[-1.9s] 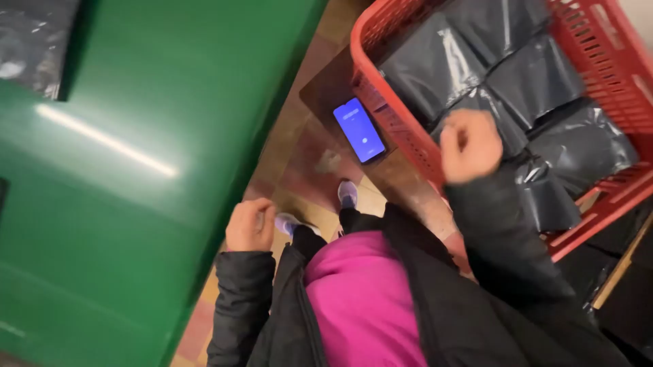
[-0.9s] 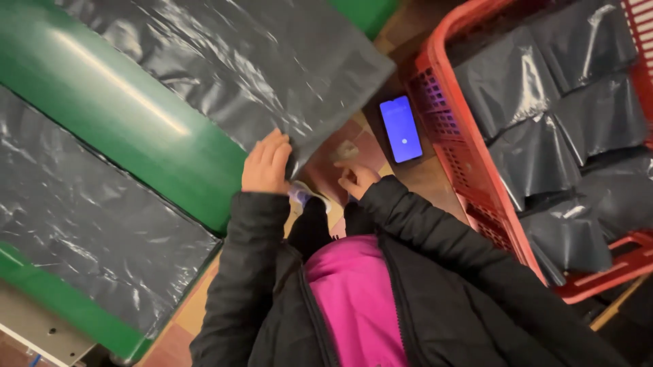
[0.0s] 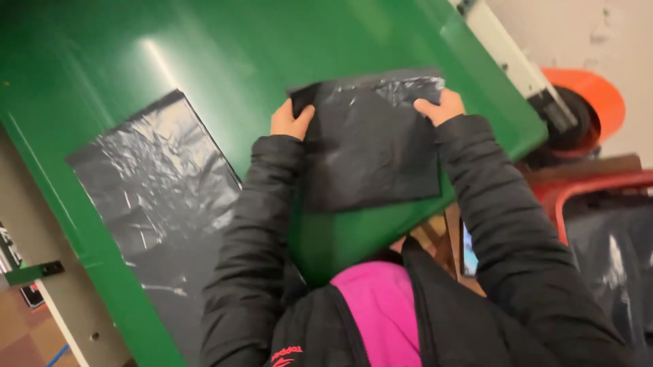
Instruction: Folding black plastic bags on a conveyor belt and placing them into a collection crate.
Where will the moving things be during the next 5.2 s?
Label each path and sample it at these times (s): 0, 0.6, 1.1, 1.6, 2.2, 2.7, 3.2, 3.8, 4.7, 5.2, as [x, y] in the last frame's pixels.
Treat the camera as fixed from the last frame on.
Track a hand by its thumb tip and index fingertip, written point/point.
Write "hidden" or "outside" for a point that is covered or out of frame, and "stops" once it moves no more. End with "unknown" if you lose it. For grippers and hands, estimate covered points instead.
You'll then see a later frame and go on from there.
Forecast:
black plastic bag: [369, 143] [369, 141] [352, 149] [367, 141] [394, 146] [402, 143] [414, 148] stops
black plastic bag: [168, 219] [168, 219] [168, 219] [168, 219] [168, 219] [168, 219] [184, 220] [211, 208] [197, 168] [200, 179]
left hand: [310, 109]/[305, 99] [310, 111]/[294, 102] [283, 141]/[314, 131] [344, 180]/[341, 160] [358, 117]/[373, 146] [359, 156]/[345, 140] [250, 292]/[207, 275] [170, 214]/[166, 208] [190, 164]/[200, 157] [185, 213]/[162, 195]
right hand: [418, 103]/[421, 95] [382, 88]/[380, 60] [394, 133]/[390, 128] [409, 152]/[402, 146] [407, 174]/[401, 169] [410, 179]/[420, 169] [290, 278]/[261, 269] [292, 161]/[289, 156] [233, 127]/[227, 118] [280, 185]/[273, 182]

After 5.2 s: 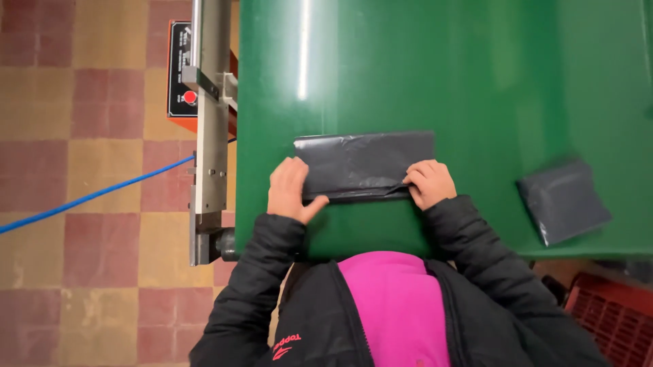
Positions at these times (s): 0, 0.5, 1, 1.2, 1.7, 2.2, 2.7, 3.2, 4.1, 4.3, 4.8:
black plastic bag: [563, 201] [563, 201] [563, 201] [563, 201] [558, 146] [566, 159] outside hidden hidden hidden hidden
black plastic bag: [364, 166] [410, 187] [411, 173] [440, 171] [584, 137] [592, 157] outside hidden hidden hidden hidden
black plastic bag: hidden hidden hidden hidden hidden hidden hidden outside [642, 126] [610, 135] [561, 150]
left hand: [323, 189]/[306, 163] [382, 239]/[383, 228] [392, 157]/[376, 148] [418, 150]/[415, 143] [560, 120]/[547, 104] [556, 141]/[555, 125] outside [550, 245]/[535, 238] [559, 232]/[580, 214] [562, 245]/[574, 239] [501, 106]/[499, 102]
right hand: [412, 186]/[408, 181] [376, 237]/[363, 220] [422, 185]/[416, 181] [433, 187]/[434, 178] [574, 156]/[624, 141] [589, 174]/outside outside outside [581, 251]/[585, 233] [568, 269]/[570, 257] [652, 124]/outside

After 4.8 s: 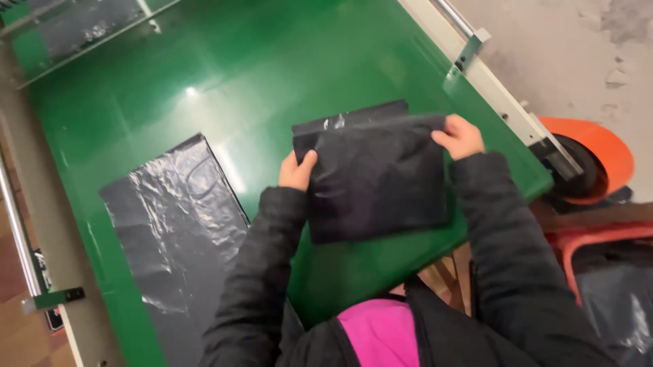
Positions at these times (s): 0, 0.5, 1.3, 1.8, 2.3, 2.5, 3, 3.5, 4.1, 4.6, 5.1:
black plastic bag: [375, 173] [355, 172] [360, 165] [396, 177] [399, 178] [414, 172] stops
black plastic bag: [184, 250] [184, 250] [184, 250] [184, 250] [184, 250] [184, 250] [217, 217] [236, 243] [264, 206] [261, 196] [260, 190]
left hand: [313, 153]/[315, 149] [291, 162]/[280, 160] [326, 205]/[302, 191] [387, 211]/[382, 208] [371, 172]/[358, 174] [364, 172]/[343, 171] [245, 320]/[228, 282] [220, 310]/[217, 305] [203, 168]/[199, 168] [232, 183]/[243, 190] [219, 212]/[195, 200]
right hand: [434, 135]/[435, 124] [361, 125]/[359, 104] [400, 178]/[392, 174] [391, 229]/[377, 224] [415, 195]/[407, 189] [430, 200]/[438, 187] [317, 287]/[291, 260] [359, 257]/[355, 253] [293, 144]/[295, 139] [284, 154]/[282, 146] [319, 198]/[312, 193]

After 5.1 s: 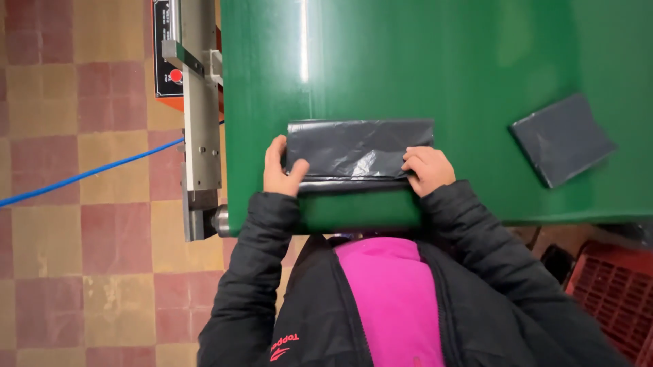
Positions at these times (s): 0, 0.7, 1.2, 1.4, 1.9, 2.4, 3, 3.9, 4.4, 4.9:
black plastic bag: [562, 140] [562, 140] [562, 140] [562, 140] [609, 77] [594, 90] outside hidden hidden hidden
black plastic bag: [360, 155] [398, 154] [416, 161] [415, 159] [612, 84] [608, 85] outside hidden hidden hidden
black plastic bag: hidden hidden hidden hidden hidden hidden hidden outside outside [376, 113]
left hand: [306, 160]/[283, 138] [332, 184]/[335, 180] [366, 137]/[362, 145] [378, 140]/[365, 133] [510, 77]/[498, 70] [511, 83]/[492, 65] [650, 198]/outside [396, 196]/[383, 193] [377, 218]/[367, 185] [356, 235]/[352, 202]
right hand: [411, 173]/[407, 167] [378, 190]/[371, 171] [415, 180]/[411, 164] [406, 176]/[399, 164] [542, 116]/[590, 103] [541, 105]/[584, 92] outside [434, 192]/[455, 153] [427, 214]/[445, 167] [426, 230]/[425, 202]

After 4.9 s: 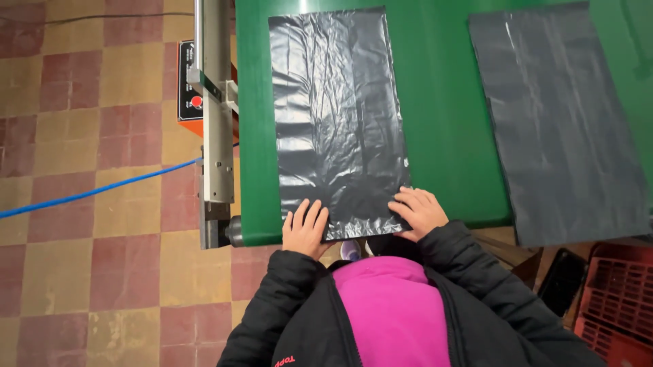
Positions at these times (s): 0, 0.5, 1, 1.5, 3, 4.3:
black plastic bag: [339, 124] [342, 158] [339, 159] [328, 153] [369, 173] [338, 169]
black plastic bag: [559, 122] [559, 122] [559, 122] [559, 122] [559, 122] [444, 158]
left hand: [332, 239]/[325, 206] [288, 178]/[284, 173] [279, 116]/[272, 116] [275, 140]/[302, 143] [348, 165]/[333, 165] [382, 121]/[375, 121]
right hand: [398, 230]/[392, 202] [418, 165]/[417, 159] [367, 99]/[370, 97] [358, 122]/[353, 112] [405, 208]/[400, 211] [490, 86]/[501, 66]

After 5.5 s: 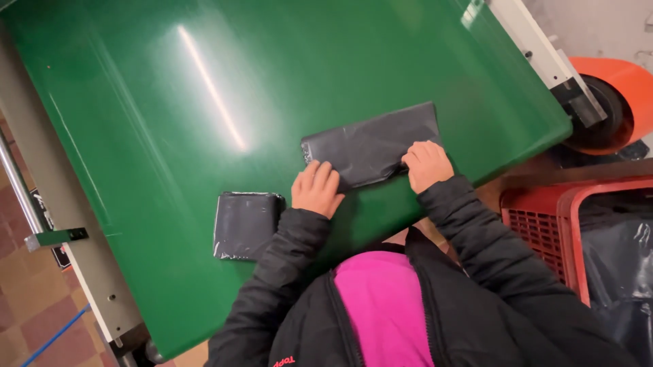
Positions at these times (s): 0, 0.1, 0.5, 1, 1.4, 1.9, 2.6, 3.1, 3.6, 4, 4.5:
black plastic bag: [246, 225] [246, 225] [246, 225] [246, 225] [248, 213] [265, 201] [516, 315] outside outside outside hidden
black plastic bag: [371, 145] [371, 144] [382, 167] [396, 157] [305, 194] [279, 199] [508, 306] outside outside outside hidden
left hand: [341, 193]/[332, 167] [339, 186]/[337, 179] [364, 165]/[364, 183] [376, 144]/[361, 141] [269, 197]/[251, 192] [257, 185]/[234, 178] [480, 312]/[503, 291] outside outside outside outside/[294, 365]
right hand: [411, 167]/[404, 162] [388, 174]/[380, 164] [390, 206]/[386, 198] [411, 171]/[412, 169] [323, 203]/[324, 174] [287, 198]/[299, 185] [512, 331]/[519, 313] outside outside outside [341, 364]/[335, 345]

